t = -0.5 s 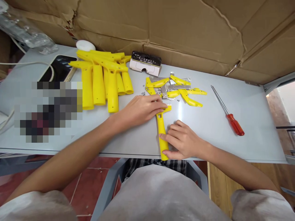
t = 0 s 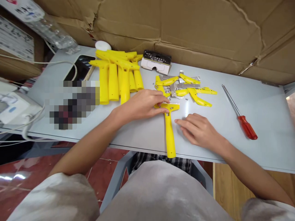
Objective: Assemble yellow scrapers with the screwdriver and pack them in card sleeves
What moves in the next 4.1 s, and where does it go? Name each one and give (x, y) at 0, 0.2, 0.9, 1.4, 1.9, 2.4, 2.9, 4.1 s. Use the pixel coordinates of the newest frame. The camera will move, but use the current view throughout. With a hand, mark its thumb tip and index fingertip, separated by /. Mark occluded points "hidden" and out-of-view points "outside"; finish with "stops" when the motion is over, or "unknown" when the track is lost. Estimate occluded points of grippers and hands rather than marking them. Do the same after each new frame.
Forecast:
yellow scraper handle: (169, 128) (169, 129) (169, 133) (169, 134) (169, 133) (170, 132) (169, 131) (170, 117)
metal scraper blade: (172, 103) (171, 104) (169, 106) (172, 107) (173, 107) (173, 106) (173, 106) (180, 109)
left hand: (166, 110)/(167, 105) (165, 111)/(166, 108) (167, 113)/(170, 110) (167, 113)/(171, 111) (166, 113)/(171, 111) (168, 113)/(171, 110) (168, 113)/(172, 108) (165, 123)/(175, 113)
right hand: (183, 127)/(176, 123) (186, 119)/(180, 112) (180, 116)/(174, 108) (180, 117)/(176, 112) (181, 118)/(178, 116) (181, 117)/(177, 113) (183, 116)/(179, 111) (197, 102)/(193, 99)

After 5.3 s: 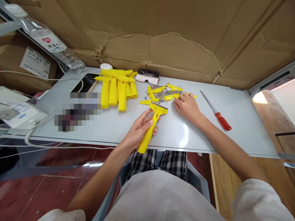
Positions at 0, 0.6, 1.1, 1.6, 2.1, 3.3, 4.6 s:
yellow scraper handle: (151, 127) (152, 128) (157, 128) (157, 128) (158, 127) (166, 120) (164, 119)
metal scraper blade: (159, 106) (160, 106) (164, 107) (164, 107) (165, 107) (178, 104) (175, 99)
left hand: (156, 119)/(155, 109) (157, 118)/(155, 108) (162, 121)/(163, 113) (162, 122)/(163, 114) (164, 122)/(165, 114) (170, 113)/(172, 109) (171, 110)/(171, 105)
right hand: (176, 102)/(176, 105) (166, 111)/(166, 113) (164, 112)/(165, 115) (165, 113)/(165, 114) (166, 112)/(165, 115) (212, 100)/(212, 102) (188, 100)/(191, 103)

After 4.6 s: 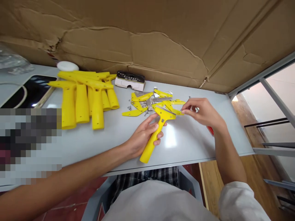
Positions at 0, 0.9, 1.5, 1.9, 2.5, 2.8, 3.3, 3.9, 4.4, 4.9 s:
red-handled screwdriver: (210, 129) (210, 129) (210, 129) (210, 129) (210, 129) (210, 129) (210, 129) (210, 129) (210, 129) (207, 122)
metal scraper blade: (166, 110) (153, 111) (153, 111) (154, 110) (154, 109) (154, 108) (155, 109) (154, 109) (160, 111) (160, 110)
left hand: (163, 124)/(161, 115) (156, 125)/(156, 120) (157, 126)/(157, 120) (158, 124)/(157, 118) (159, 125)/(157, 118) (159, 124)/(157, 118) (160, 125)/(159, 118) (160, 126)/(157, 118) stops
right hand: (181, 111)/(183, 113) (158, 113)/(162, 116) (158, 114)/(158, 115) (162, 113)/(160, 116) (158, 115)/(158, 118) (160, 114)/(156, 117) (159, 116)/(156, 112) (161, 115)/(155, 110) (189, 108)/(189, 106) (207, 125)/(209, 121)

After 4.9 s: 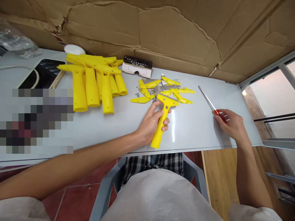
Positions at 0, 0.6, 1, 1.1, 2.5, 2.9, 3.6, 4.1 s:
red-handled screwdriver: (216, 112) (217, 112) (212, 112) (211, 112) (214, 109) (211, 109) (212, 108) (210, 89)
right hand: (216, 115)/(217, 111) (226, 116)/(226, 114) (220, 115)/(219, 114) (219, 115)/(219, 113) (223, 111)/(223, 110) (219, 110)/(219, 111) (220, 109)/(220, 109) (220, 85)/(233, 73)

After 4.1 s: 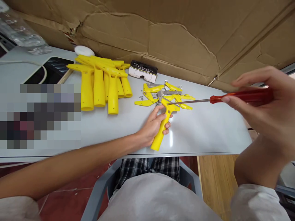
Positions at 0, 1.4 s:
red-handled screwdriver: (214, 99) (205, 80)
left hand: (169, 116)/(167, 108) (175, 111)/(162, 109)
right hand: (221, 97)/(233, 87) (209, 82)/(224, 39)

